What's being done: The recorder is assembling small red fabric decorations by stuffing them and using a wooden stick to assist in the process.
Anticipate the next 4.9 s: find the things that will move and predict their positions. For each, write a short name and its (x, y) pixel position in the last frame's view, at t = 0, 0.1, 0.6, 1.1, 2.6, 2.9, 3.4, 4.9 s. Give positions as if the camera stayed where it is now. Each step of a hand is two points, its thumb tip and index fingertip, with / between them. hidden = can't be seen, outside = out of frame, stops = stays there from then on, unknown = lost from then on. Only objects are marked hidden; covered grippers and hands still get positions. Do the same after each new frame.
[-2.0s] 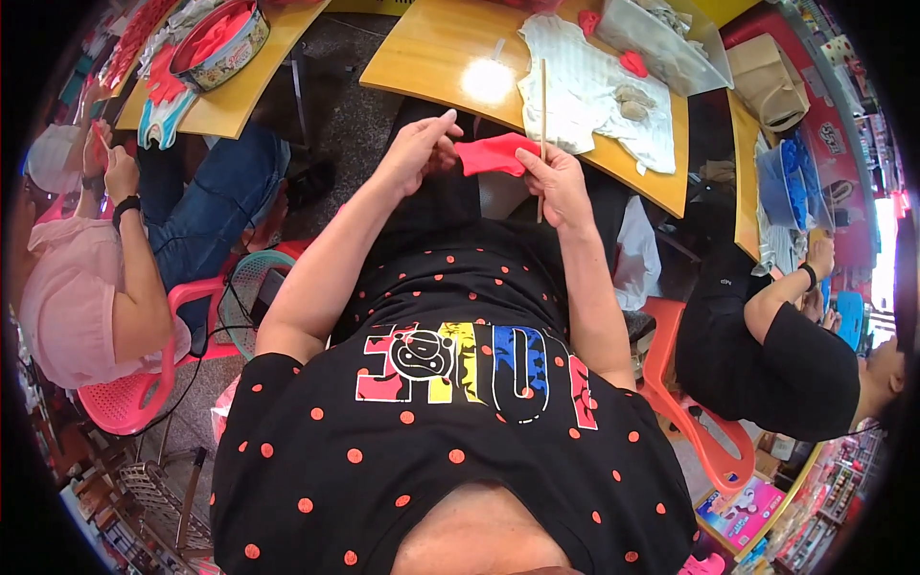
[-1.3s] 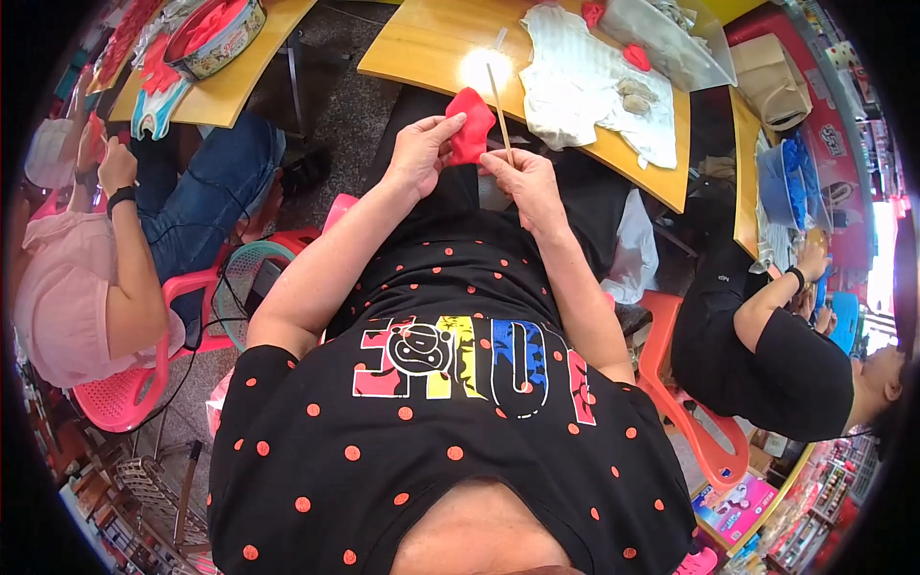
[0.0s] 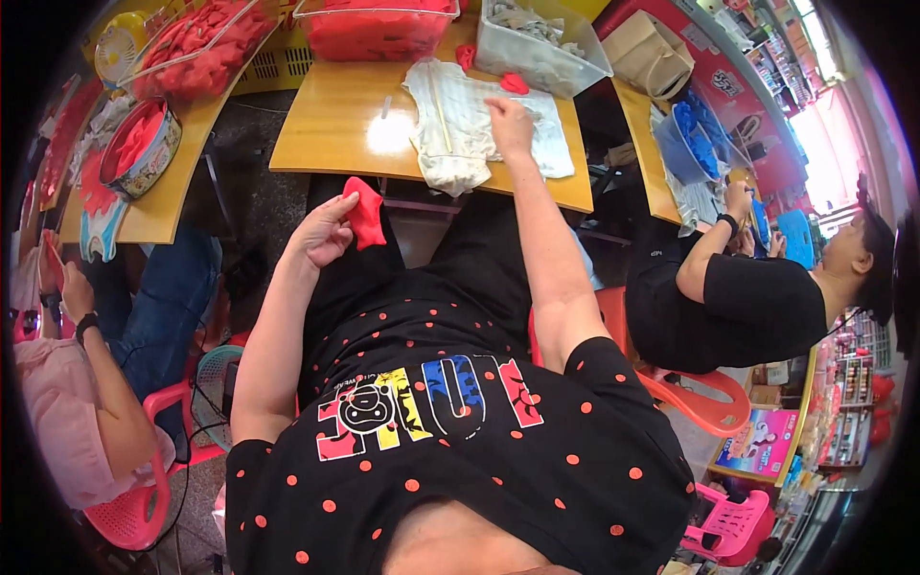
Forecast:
small sachet of brown filling: (510, 118) (510, 118) (534, 115) (567, 133) (569, 130) (558, 144) (540, 154) (557, 142)
right hand: (491, 109)/(491, 94) (511, 122)/(507, 108) (539, 120)/(533, 111) (585, 120)/(571, 115) (555, 131)/(563, 119) (543, 135)/(549, 128) (544, 126)/(543, 132) (574, 134)/(564, 127)

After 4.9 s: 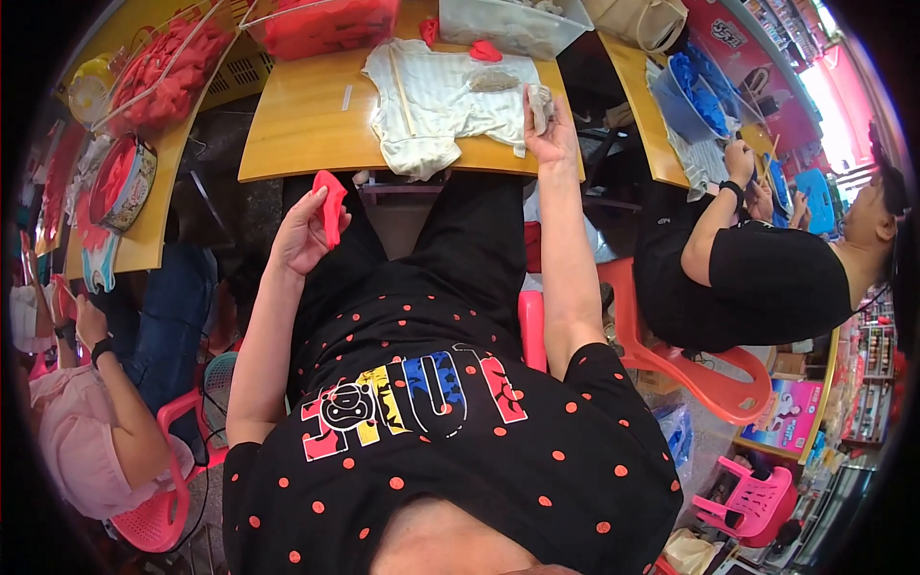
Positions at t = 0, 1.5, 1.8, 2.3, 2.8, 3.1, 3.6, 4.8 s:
red fabric pouch: (332, 207) (360, 200) (364, 203) (362, 211) (373, 205) (362, 217) stops
small sachet of brown filling: (539, 108) (393, 223) (396, 222) (388, 221) (399, 215) (393, 219) (386, 227) (378, 247)
left hand: (320, 189)/(331, 187) (370, 216)/(361, 211) (366, 216)/(366, 212) (356, 205)/(359, 203) (373, 215)/(370, 205) (363, 211)/(365, 200) (364, 214)/(362, 206) (354, 210)/(365, 209)
right hand: (557, 97)/(546, 91) (377, 199)/(377, 195) (379, 202)/(379, 198) (374, 215)/(380, 214) (383, 202)/(386, 202) (374, 207)/(375, 206) (378, 207)/(374, 203) (366, 220)/(361, 217)

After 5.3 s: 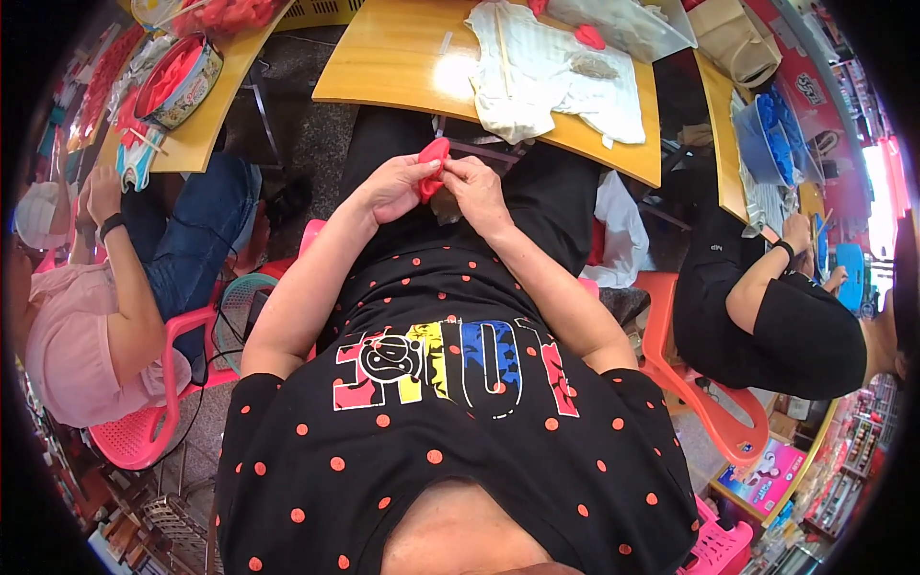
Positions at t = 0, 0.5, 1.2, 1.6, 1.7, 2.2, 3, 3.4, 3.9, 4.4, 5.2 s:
red fabric pouch: (431, 165) (432, 153) (435, 159) (430, 157) (432, 159) (423, 156) (454, 167) (450, 179) (430, 175) (444, 163) (438, 157)
small sachet of brown filling: (446, 201) (447, 192) (454, 188) (450, 190) (447, 192) (429, 177) (463, 149) (464, 150) (452, 166) stops
left hand: (435, 158)/(448, 158) (428, 152)/(441, 154) (441, 162)/(447, 169) (439, 163)/(447, 168) (440, 164)/(448, 169) (429, 156)/(436, 156) (441, 153)/(451, 146) (435, 144)/(446, 144) (421, 144)/(435, 147) (432, 152)/(430, 142) (437, 151)/(436, 152)
right hand: (442, 173)/(440, 160) (447, 159)/(442, 143) (456, 152)/(448, 155) (444, 163)/(434, 150) (446, 166)/(436, 151) (456, 188)/(440, 143) (472, 156)/(462, 148) (452, 170)/(455, 155) (449, 178)/(443, 164) (462, 166)/(455, 161) (455, 172)/(455, 166)

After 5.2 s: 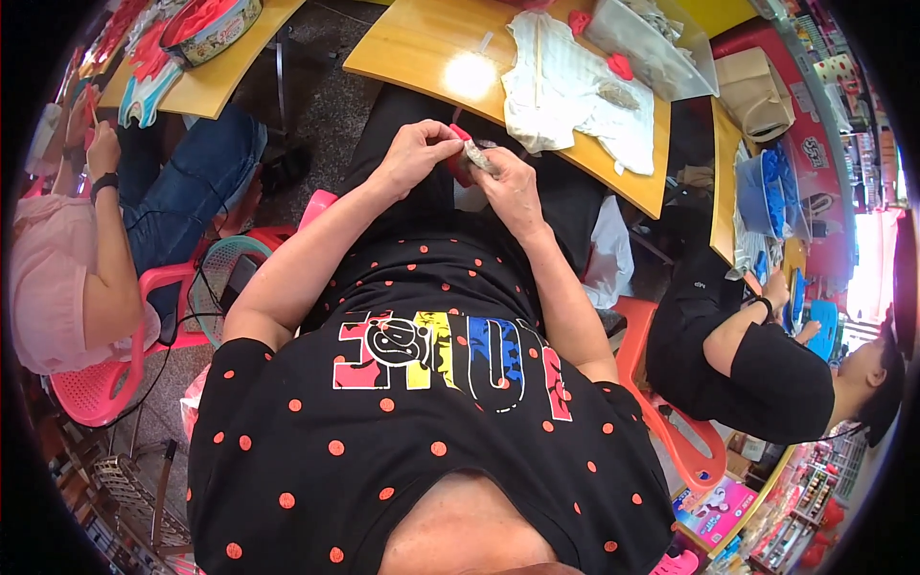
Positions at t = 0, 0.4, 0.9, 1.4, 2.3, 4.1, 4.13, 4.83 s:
red fabric pouch: (459, 151) (462, 152) (475, 148) (481, 145) (453, 164) stops
small sachet of brown filling: (477, 158) (481, 161) (489, 162) (489, 163) (476, 166) (464, 180) (466, 180) (474, 163)
left hand: (458, 145)/(457, 146) (461, 144)/(463, 147) (465, 158)/(464, 158) (472, 162)/(470, 160) (461, 136)/(467, 137) (451, 138)/(458, 142) stops

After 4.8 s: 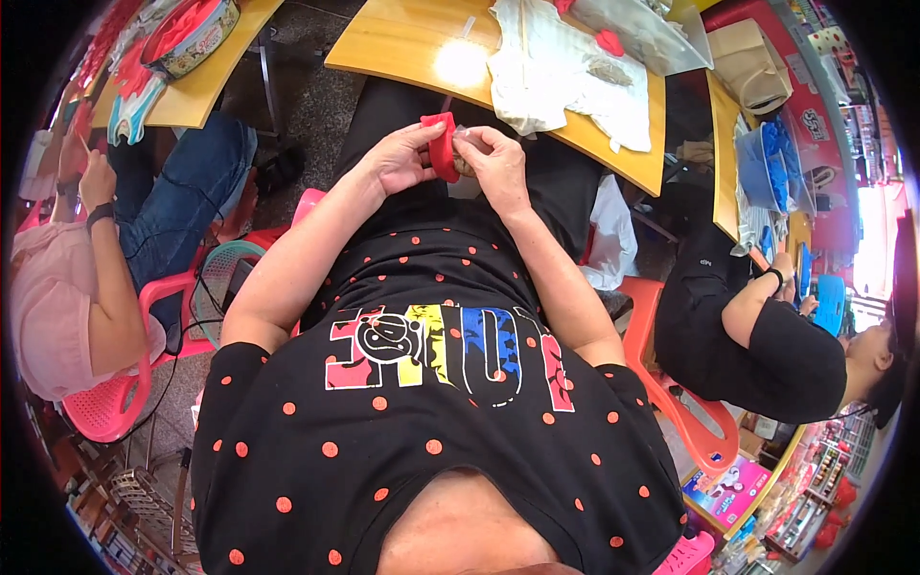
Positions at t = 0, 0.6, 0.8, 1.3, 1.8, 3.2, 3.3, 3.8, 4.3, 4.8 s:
left hand: (440, 123)/(448, 125) (453, 135)/(461, 132) (461, 150)/(463, 135) (456, 152)/(454, 128) (454, 130)/(459, 128) (444, 116)/(457, 119) (444, 117)/(457, 120) (453, 125)/(463, 128) (440, 116)/(455, 118) (456, 125)/(467, 128)

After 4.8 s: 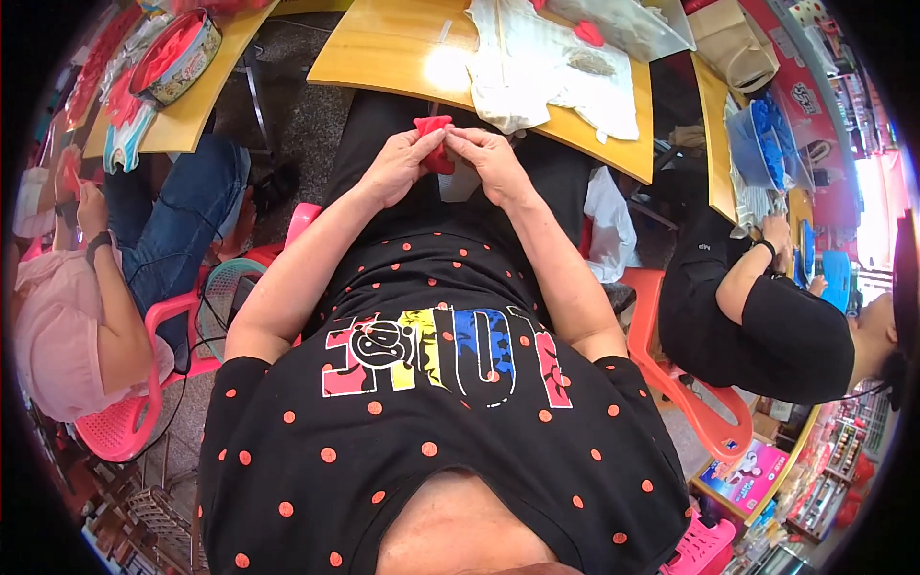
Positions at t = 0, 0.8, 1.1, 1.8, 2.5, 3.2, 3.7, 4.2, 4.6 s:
red fabric pouch: (434, 145) (433, 146) (442, 154) (443, 137) (443, 138) (428, 143) (424, 153) (437, 142) (440, 112)
small sachet of brown filling: hidden hidden hidden (460, 135) (458, 132) hidden hidden hidden (448, 102)
left hand: (440, 130)/(452, 131) (432, 124)/(452, 130) (439, 133)/(453, 137) (442, 143)/(424, 145) (439, 136)/(437, 132) (417, 120)/(424, 121) (422, 128)/(431, 129) (436, 138)/(443, 126) (413, 114)/(425, 103)
right hand: (450, 139)/(442, 136) (441, 141)/(443, 135) (444, 132)/(448, 132) (453, 140)/(457, 129) (453, 138)/(462, 126) (443, 142)/(439, 130) (434, 157)/(424, 146) (449, 138)/(459, 117) (443, 122)/(452, 106)

